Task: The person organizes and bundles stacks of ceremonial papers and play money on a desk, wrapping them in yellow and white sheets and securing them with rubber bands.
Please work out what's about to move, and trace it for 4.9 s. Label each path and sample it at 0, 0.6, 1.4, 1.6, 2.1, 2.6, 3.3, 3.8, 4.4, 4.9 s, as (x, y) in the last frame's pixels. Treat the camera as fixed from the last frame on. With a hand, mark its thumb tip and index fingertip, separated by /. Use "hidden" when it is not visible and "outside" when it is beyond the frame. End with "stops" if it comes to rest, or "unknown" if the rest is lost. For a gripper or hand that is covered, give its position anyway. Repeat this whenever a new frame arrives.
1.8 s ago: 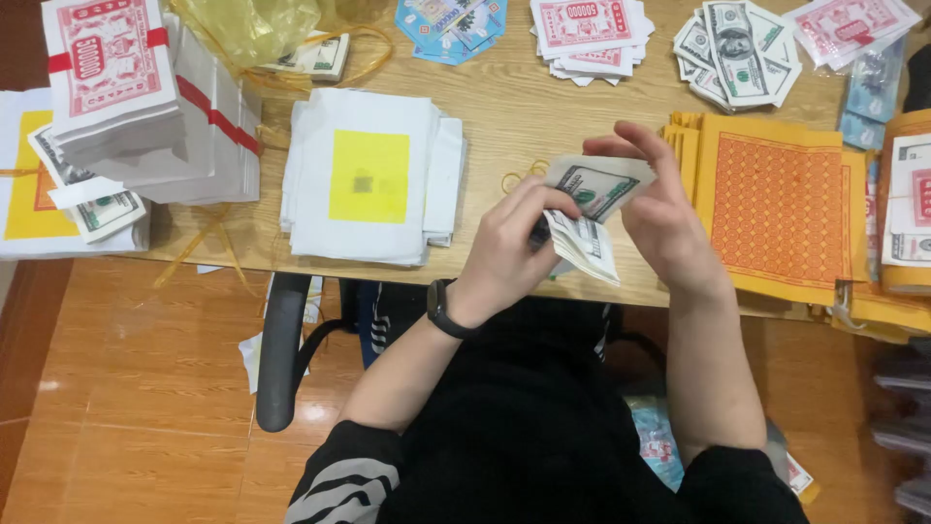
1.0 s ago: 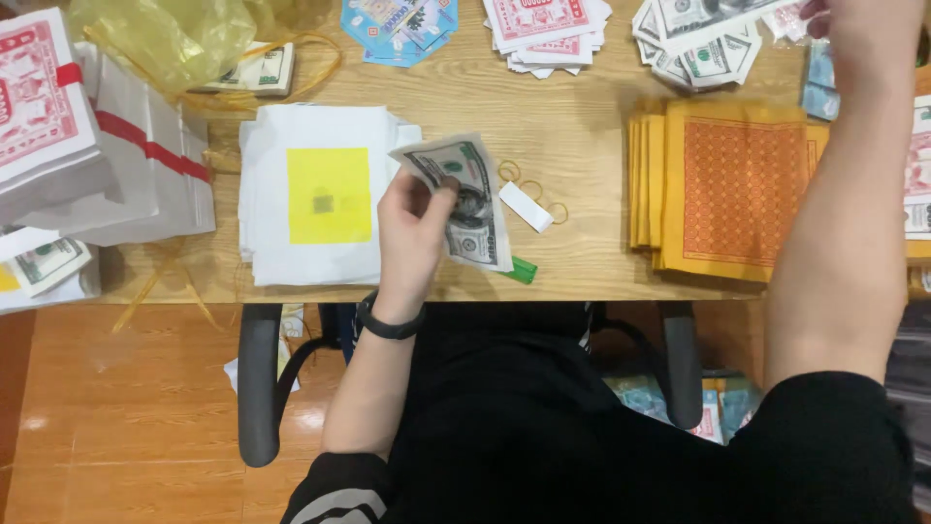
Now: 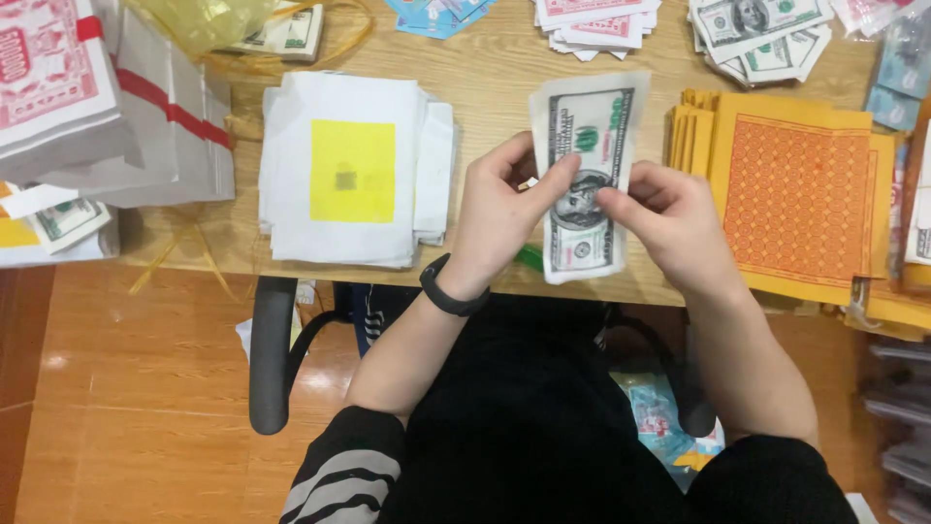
bunch of play dollar bills: (585, 178) (594, 213) (604, 229) (600, 227) (595, 231) (589, 221) (599, 201) (603, 207) (578, 230) (582, 230)
left hand: (583, 161)/(572, 143) (550, 175)/(556, 162) (573, 187)/(581, 178) (555, 178)/(564, 167) (568, 188)/(575, 158) (546, 162)/(557, 156) (526, 159)/(516, 110) (578, 186)/(580, 155) (585, 199)/(568, 185) (576, 199)/(578, 181)
right hand: (594, 197)/(593, 185) (594, 209)/(591, 198) (606, 212)/(583, 205) (608, 205)/(586, 198) (607, 208)/(587, 200) (609, 204)/(585, 192) (643, 195)/(651, 187) (647, 192)/(636, 198) (622, 194)/(615, 207) (628, 196)/(615, 208)

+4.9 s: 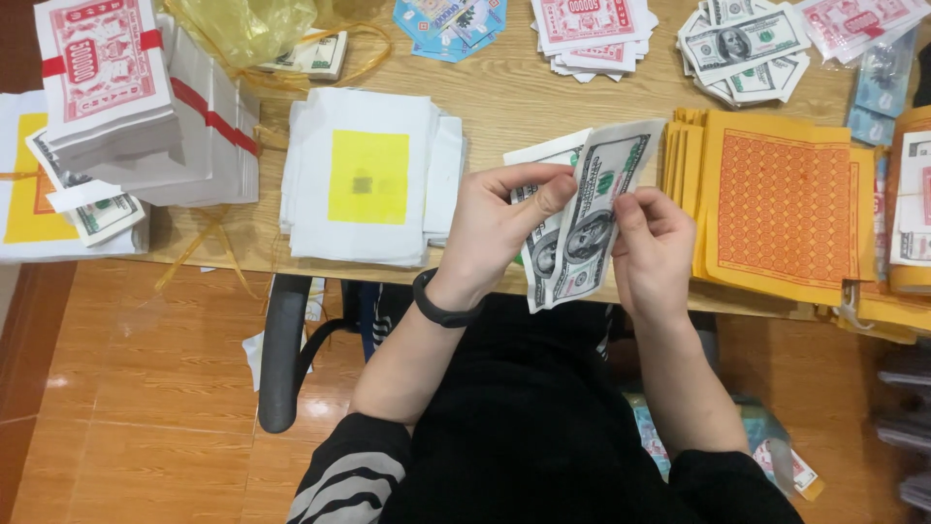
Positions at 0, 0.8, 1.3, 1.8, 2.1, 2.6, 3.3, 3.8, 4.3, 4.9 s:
bunch of play dollar bills: (582, 218) (583, 220) (581, 217) (572, 214) (574, 219) (571, 194) (593, 123) (613, 68) (764, 24) (720, 39)
left hand: (576, 183)/(578, 170) (577, 186)/(575, 170) (570, 175)/(570, 163) (566, 181)/(563, 172) (562, 184)/(555, 181) (572, 170)/(565, 145) (571, 134)/(577, 113) (526, 106)/(513, 99) (555, 168)/(556, 148) (570, 198)/(575, 188)
right hand: (624, 190)/(613, 203) (619, 190)/(606, 202) (621, 187)/(605, 200) (601, 197)/(600, 197) (590, 201)/(603, 189) (591, 184)/(596, 179) (588, 138)/(587, 121) (659, 88)/(657, 90) (798, 47)/(818, 57) (758, 24)/(747, 24)

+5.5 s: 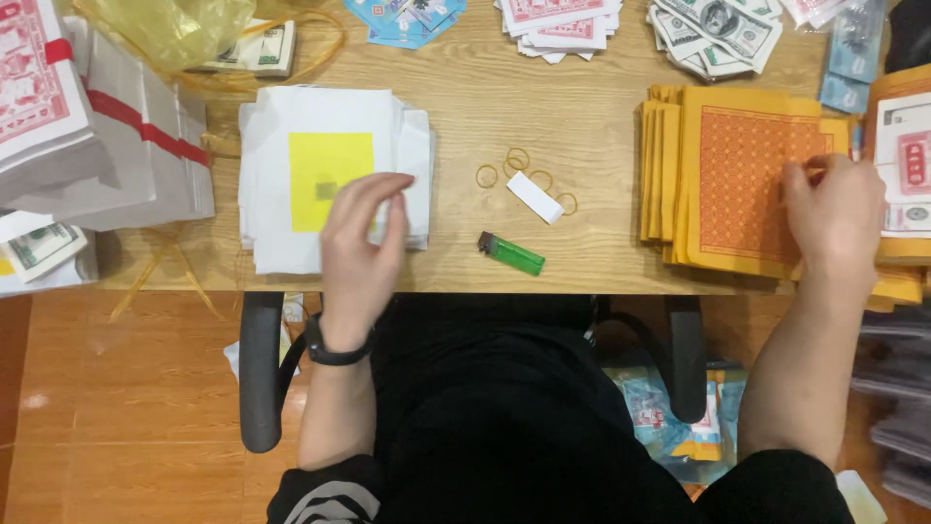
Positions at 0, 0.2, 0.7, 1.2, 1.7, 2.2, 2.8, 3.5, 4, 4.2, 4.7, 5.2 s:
white sheets with yellow square: (326, 180) (326, 180) (326, 180) (329, 184) (316, 179) (447, 160) (578, 171) (588, 191) (600, 239) (596, 182) (612, 295) (631, 358)
yellow sheets with orange pattern: (754, 182) (754, 182) (738, 195) (739, 194) (734, 197) (722, 159) (669, 149) (582, 127) (580, 219) (585, 141) (591, 293) (589, 332)
left hand: (398, 199)/(412, 182) (239, 185)/(255, 171) (295, 196)/(244, 175) (311, 183)/(239, 156) (300, 192)/(286, 172) (381, 180)/(372, 150) (497, 144)/(497, 161) (525, 186)/(525, 177) (491, 233)/(496, 218) (499, 207)/(502, 180) (502, 276)/(520, 265) (565, 300)/(583, 301)
right hand: (792, 166)/(805, 170) (771, 167)/(807, 167) (778, 152)/(779, 153) (785, 164)/(776, 161) (795, 166)/(785, 170) (829, 131)/(817, 166) (657, 170)/(665, 129) (658, 198)/(680, 134) (682, 200)/(655, 173) (669, 171)/(674, 126) (687, 212)/(666, 205) (642, 227)/(580, 233)

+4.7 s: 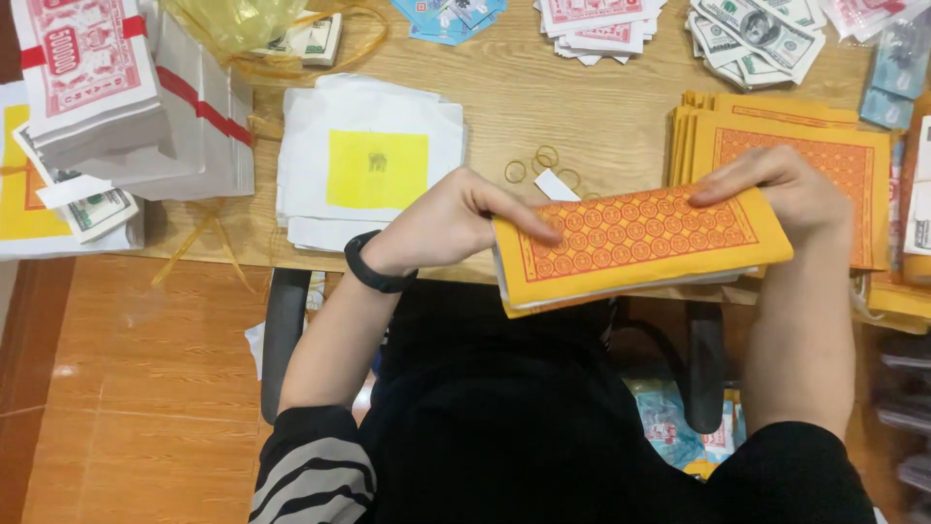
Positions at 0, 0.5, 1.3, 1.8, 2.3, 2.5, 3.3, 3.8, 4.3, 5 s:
bunch of play dollar bills: (756, 28) (756, 28) outside (556, 161) (486, 148) (423, 130) (351, 90) (340, 112) (370, 148) (386, 96)
white sheets with yellow square: (640, 285) (656, 348) (601, 292) (579, 270) (553, 244) (504, 201) (459, 163) (430, 129) (431, 154) (455, 130)
yellow sheets with orange pattern: (640, 245) (621, 321) (570, 270) (558, 192) (516, 184) (457, 176) (416, 163) (391, 145) (405, 167) (423, 145)
blue play banknotes: (449, 10) (449, 10) (449, 10) (449, 10) (449, 10) (449, 10) outside (441, 109) (444, 137) (465, 116)
red and white ceremonial notes: (595, 9) (595, 9) (595, 9) (595, 9) (595, 9) (595, 9) (595, 9) (595, 9) (595, 9) outside
left hand: (535, 252)/(554, 242) (593, 286)/(610, 290) (554, 242)/(560, 242) (540, 175)/(555, 168) (503, 181)/(510, 157) (444, 169)/(451, 150) (394, 154)/(406, 135) (381, 144)/(380, 117) (396, 180)/(403, 154) (409, 148)/(415, 122)
right hand: (721, 208)/(700, 199) (676, 216)/(612, 219) (754, 15)/(749, 1) (576, 214)/(563, 205) (554, 215)/(512, 194) (508, 33)/(477, 19) outside (426, 101)/(445, 127) (527, 18)/(506, 7) outside

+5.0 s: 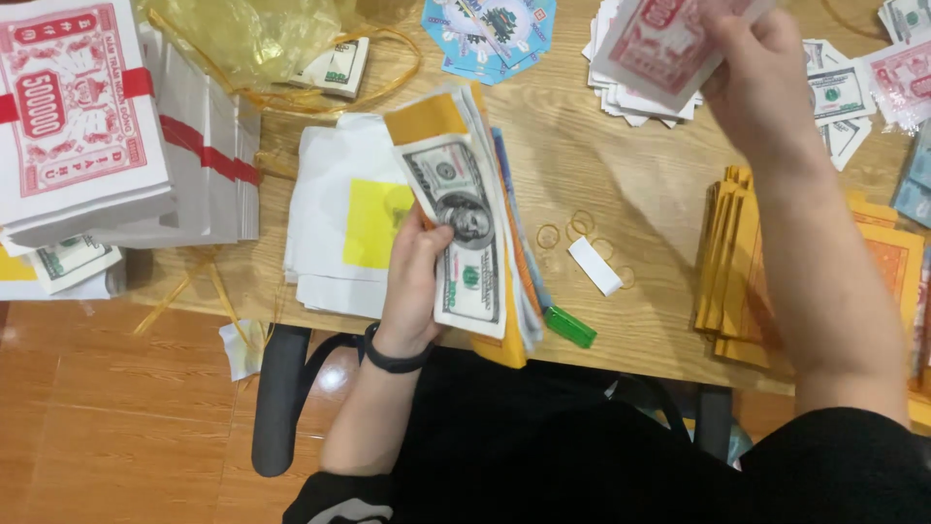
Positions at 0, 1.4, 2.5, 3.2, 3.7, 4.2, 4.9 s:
bunch of play dollar bills: (464, 233) (606, 256) (519, 277) (428, 262) (465, 298) (537, 332) (551, 360)
white sheets with yellow square: (502, 211) (648, 115) (506, 151) (395, 134) (461, 169) (559, 217) (591, 260)
yellow sheets with orange pattern: (465, 226) (603, 243) (510, 257) (419, 238) (457, 270) (540, 316) (560, 343)
red and white ceremonial notes: (672, 41) (608, 273) (515, 291) (447, 270) (478, 304) (553, 344) (563, 376)
yellow rubber band: (582, 221) hidden hidden hidden (580, 218) (601, 291) (615, 379)
left hand: (451, 229)/(458, 197) (564, 258)/(573, 206) (506, 293)/(487, 248) (423, 272)/(401, 212) (451, 296)/(453, 247) (539, 323)/(549, 310) (546, 346)/(553, 332)
right hand: (698, 14)/(685, 18) (587, 355)/(621, 228) (504, 210)/(517, 203) (571, 232)/(566, 225) (586, 218)/(588, 210) (587, 302)/(589, 293) (631, 381)/(606, 394)

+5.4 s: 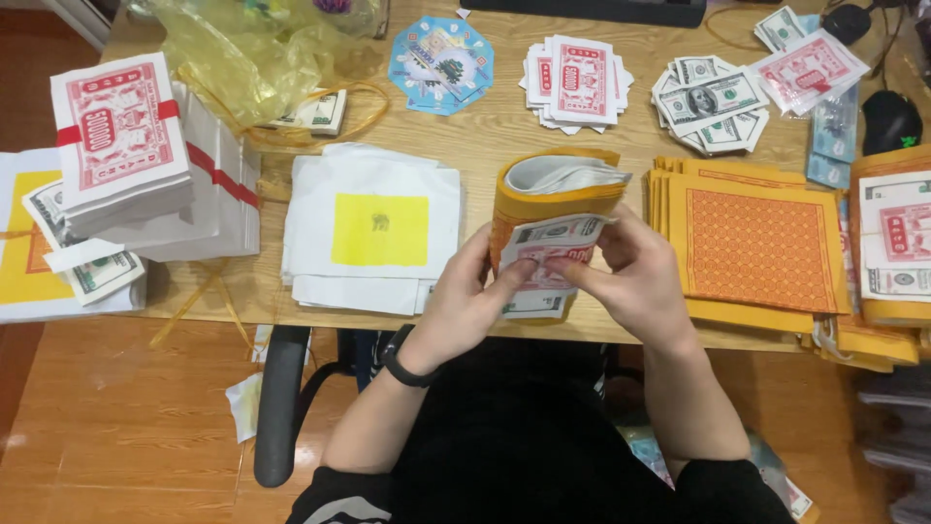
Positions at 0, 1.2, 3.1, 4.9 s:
bunch of play dollar bills: (545, 265) (627, 180) outside hidden
white sheets with yellow square: (560, 175) (741, 50) hidden hidden
yellow sheets with orange pattern: (550, 233) (641, 152) outside hidden
red and white ceremonial notes: (550, 268) (609, 190) outside hidden
left hand: (532, 263)/(520, 221) (533, 201)/(531, 166) (559, 268)/(578, 248) (371, 254)/(383, 224)
right hand: (546, 271)/(569, 201) (624, 187)/(646, 158) outside (823, 223)/(817, 193)

